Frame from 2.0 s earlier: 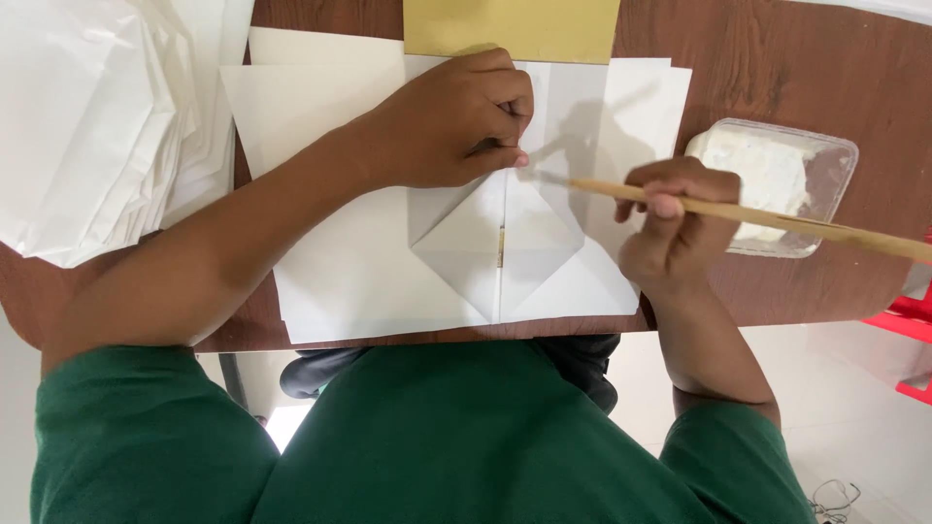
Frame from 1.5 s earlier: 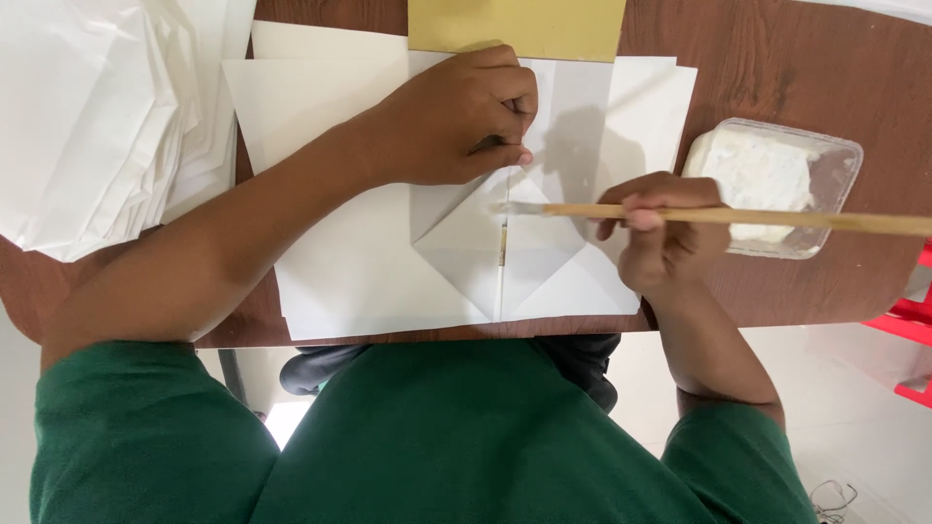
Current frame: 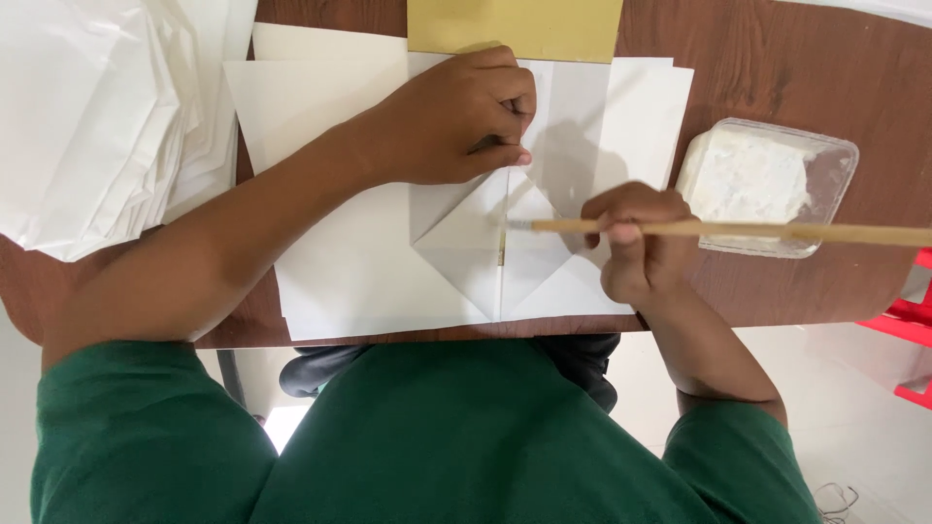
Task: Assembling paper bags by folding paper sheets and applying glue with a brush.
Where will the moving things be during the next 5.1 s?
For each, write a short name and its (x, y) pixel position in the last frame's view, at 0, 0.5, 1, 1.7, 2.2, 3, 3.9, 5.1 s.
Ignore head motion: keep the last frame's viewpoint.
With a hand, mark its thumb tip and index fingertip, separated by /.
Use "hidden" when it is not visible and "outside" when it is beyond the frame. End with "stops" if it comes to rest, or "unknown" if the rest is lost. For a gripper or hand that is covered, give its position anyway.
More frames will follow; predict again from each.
wooden glue brush: (714, 229) (692, 292) (684, 241) (697, 264) (688, 262) (700, 275) (749, 240) (771, 246)
partly folded white paper bag: (505, 182) (505, 181) (506, 180) (507, 178) (506, 179) (506, 178) (509, 156) (509, 156)
left hand: (529, 159)/(490, 158) (530, 158)/(486, 157) (530, 156)/(496, 155) (533, 155)/(495, 158) (533, 158)/(488, 157) (530, 155)/(489, 157) (535, 93)/(522, 120) (781, 215)/(772, 235)
right hand: (620, 220)/(601, 230) (610, 258)/(598, 254) (638, 219)/(618, 219) (610, 235)/(600, 237) (596, 230)/(586, 234) (621, 235)/(608, 225) (723, 214)/(774, 231) (843, 266)/(850, 262)

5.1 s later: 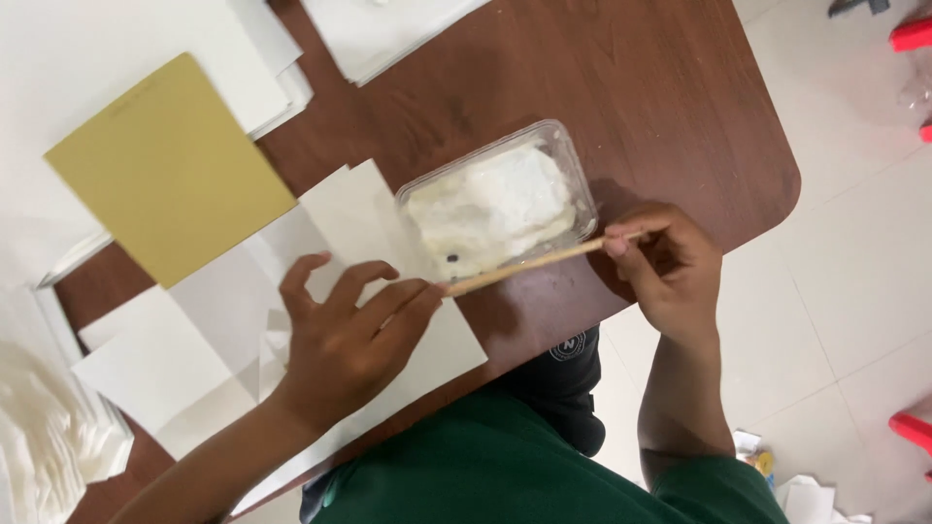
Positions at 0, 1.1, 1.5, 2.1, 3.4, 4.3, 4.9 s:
wooden glue brush: (524, 265) (495, 221) stops
partly folded white paper bag: (269, 298) (269, 298) (293, 316) (314, 317) (319, 316) (313, 322) (312, 321)
left hand: (428, 281)/(431, 302) (198, 366)/(203, 357) (252, 395)/(247, 396) (259, 380)/(256, 382) (254, 383)/(251, 383) (261, 384)/(257, 387) (260, 382)/(259, 383)
right hand: (607, 243)/(611, 235) (683, 194)/(708, 177) (415, 361)/(418, 342) (320, 346)/(298, 339) (333, 334)/(325, 336) (310, 383)/(316, 393) (306, 395)/(316, 391)

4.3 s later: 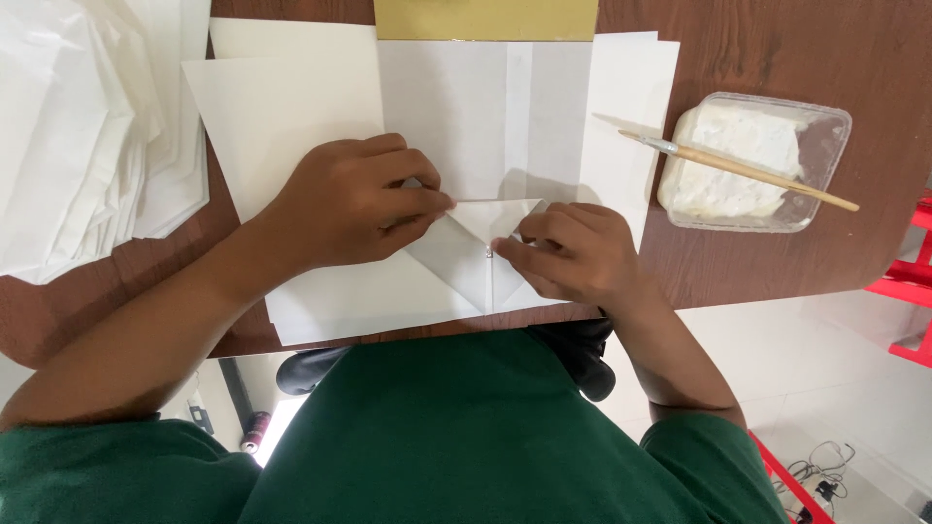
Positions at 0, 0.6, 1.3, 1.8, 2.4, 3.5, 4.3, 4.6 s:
left hand: (441, 208)/(438, 208) (448, 205)/(440, 205) (465, 206)/(454, 205) (494, 232)/(453, 207) (484, 227)/(452, 213) (443, 212)/(464, 205) (447, 259)/(466, 204) (447, 279)/(465, 203)
right hand: (509, 234)/(508, 247) (504, 244)/(509, 244) (524, 201)/(515, 191) (491, 224)/(512, 193) (486, 243)/(508, 201) (501, 267)/(489, 219) (488, 321)/(481, 268) (509, 310)/(510, 309)

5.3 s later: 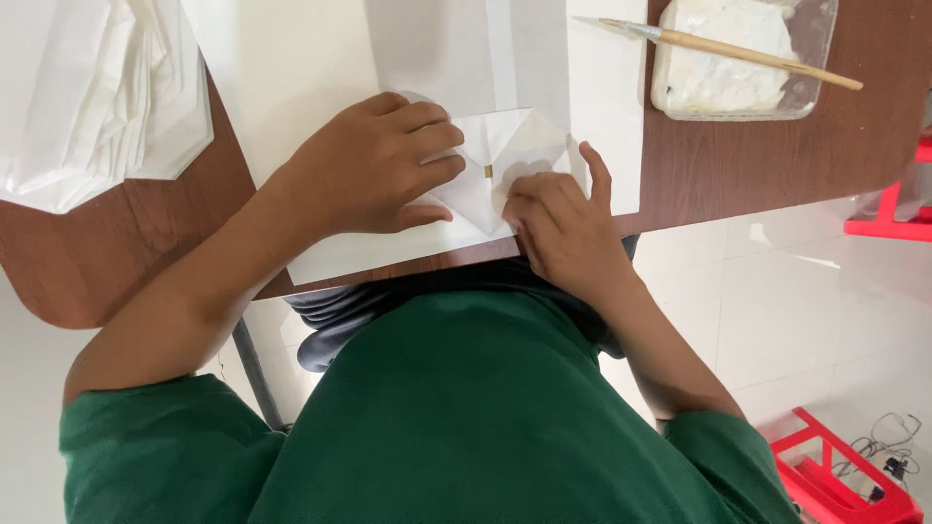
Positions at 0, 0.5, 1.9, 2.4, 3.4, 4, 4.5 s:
left hand: (448, 213)/(445, 167) (454, 195)/(453, 190) (438, 199)/(441, 202) (453, 183)/(458, 180) (477, 172)/(454, 172) (468, 156)/(455, 163) (439, 165)/(475, 146)
right hand: (516, 206)/(516, 209) (516, 203)/(515, 203) (517, 185)/(526, 194) (509, 185)/(522, 193) (500, 166)/(506, 169) (498, 155)/(507, 164) (492, 154)/(506, 167)

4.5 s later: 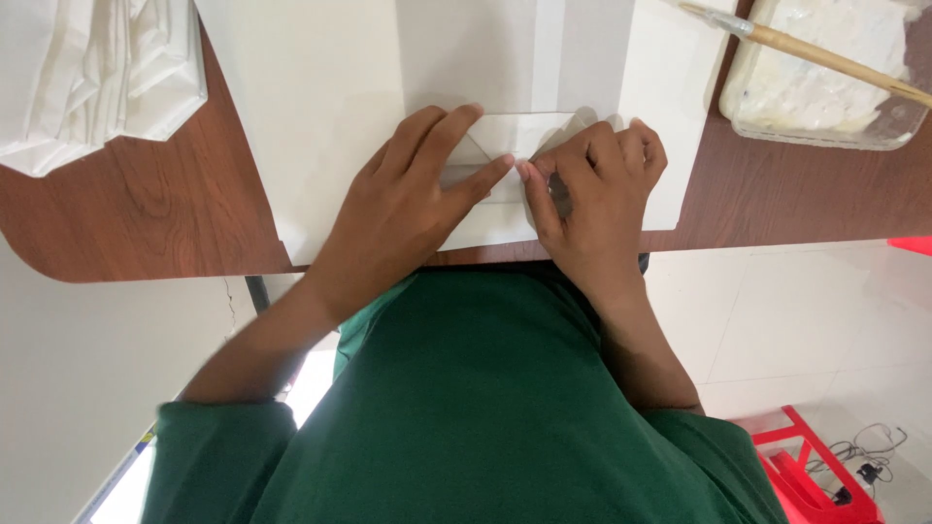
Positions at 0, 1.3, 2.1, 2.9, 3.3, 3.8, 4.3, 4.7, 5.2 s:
wooden glue brush: (821, 57) (821, 57) (821, 57) (821, 57) (821, 57) (821, 57) (846, 57) (732, 157) (713, 187)
partly folded white paper bag: (514, 96) (510, 91) (510, 95) (512, 92) (512, 72) (515, 54) stops
left hand: (463, 162)/(507, 152) (462, 206)/(487, 156) (483, 220)/(478, 145) (460, 223)/(454, 150) (456, 206)/(478, 127) (470, 168)/(476, 85) (484, 74)/outside outside outside
right hand: (526, 158)/(539, 173) (474, 190)/(561, 141) (493, 229)/(566, 132) (495, 243)/(561, 137) (569, 192)/(594, 161) (800, 106)/(821, 70) (875, 86)/(872, 73) (755, 169)/(775, 176) (708, 201)/(716, 178)

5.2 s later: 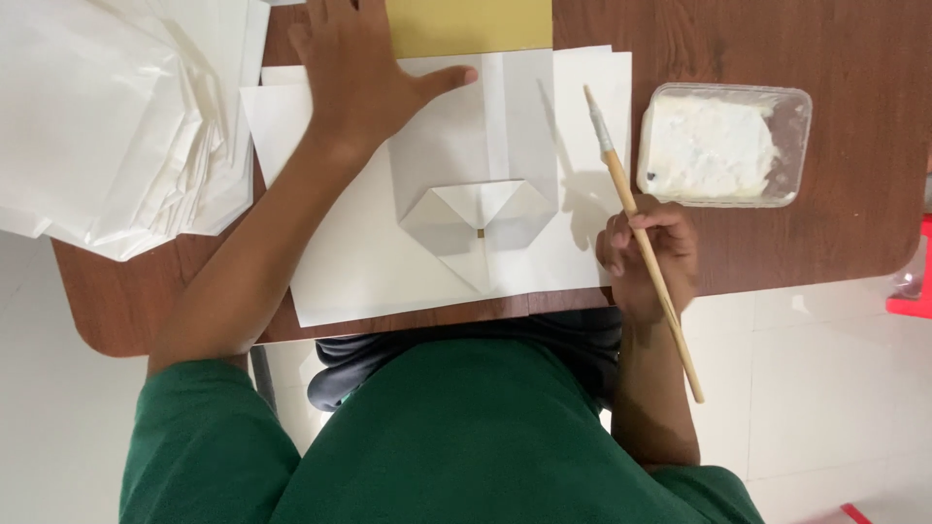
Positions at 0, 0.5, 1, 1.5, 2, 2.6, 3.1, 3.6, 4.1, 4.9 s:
wooden glue brush: (645, 245) (576, 261) (595, 239) (634, 261) (641, 141) (642, 256) (643, 243) (659, 224) (635, 151) (667, 252)
partly folded white paper bag: (476, 160) (479, 160) (471, 147) (464, 132) (455, 117) (468, 121) stops
right hand: (632, 250)/(630, 231) (562, 242)/(575, 242) (573, 244)/(568, 235) (598, 240)/(616, 235) (552, 167)/(538, 170) (520, 220)/(515, 219) (521, 216)/(514, 219) (531, 219)/(527, 222) (528, 180)/(542, 201) (538, 216)/(529, 221)

